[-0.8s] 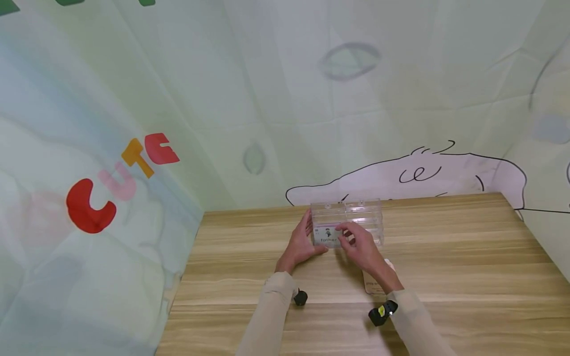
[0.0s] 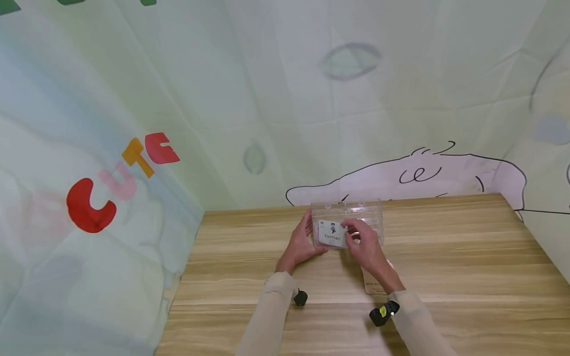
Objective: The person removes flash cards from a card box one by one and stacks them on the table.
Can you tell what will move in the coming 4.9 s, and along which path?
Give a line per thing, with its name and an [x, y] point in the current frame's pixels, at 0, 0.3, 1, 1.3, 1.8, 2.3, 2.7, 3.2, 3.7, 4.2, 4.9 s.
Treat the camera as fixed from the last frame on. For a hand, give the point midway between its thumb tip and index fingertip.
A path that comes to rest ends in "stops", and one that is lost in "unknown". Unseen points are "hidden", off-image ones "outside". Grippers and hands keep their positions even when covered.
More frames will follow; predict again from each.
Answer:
pale blue father flash card: [332, 234] [337, 235] [354, 243] [359, 246] [370, 256] [375, 268] [377, 274] [377, 277] stops
right hand: [332, 229] [336, 229] [351, 233] [358, 235] [369, 244] [373, 255] [374, 261] [374, 264] stops

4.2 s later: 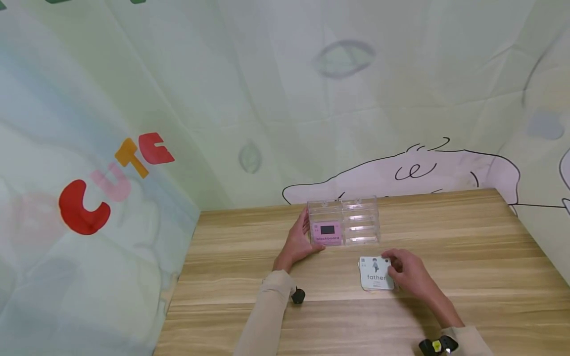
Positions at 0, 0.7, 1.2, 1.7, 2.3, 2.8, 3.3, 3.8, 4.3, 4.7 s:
right hand: [373, 262] [373, 263] [373, 261] [374, 257] [370, 248] [362, 242] [353, 238] [339, 235] [330, 231] unknown

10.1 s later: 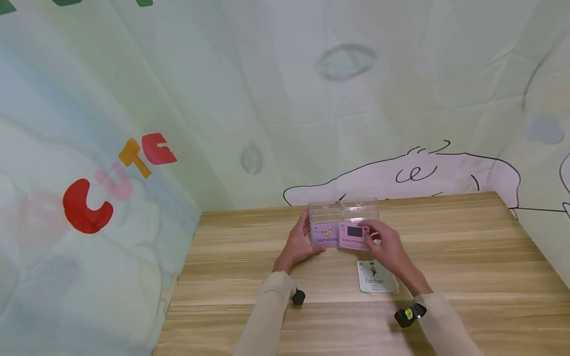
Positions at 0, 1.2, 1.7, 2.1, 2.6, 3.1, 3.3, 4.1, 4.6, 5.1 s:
pink blackboard flash card: [354, 236] [377, 252] [376, 269] [376, 273] [375, 276] stops
right hand: [349, 229] [374, 242] [371, 255] [370, 261] [368, 262] [368, 264] [368, 264] [368, 264] [369, 262] [370, 258]

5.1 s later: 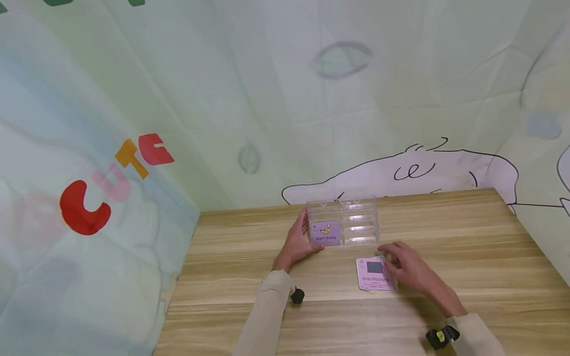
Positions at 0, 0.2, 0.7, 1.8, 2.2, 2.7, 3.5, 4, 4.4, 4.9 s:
right hand: [368, 255] [367, 252] [358, 246] [327, 232] [324, 230] [322, 230] [318, 229] [317, 228] [318, 226] [324, 224]

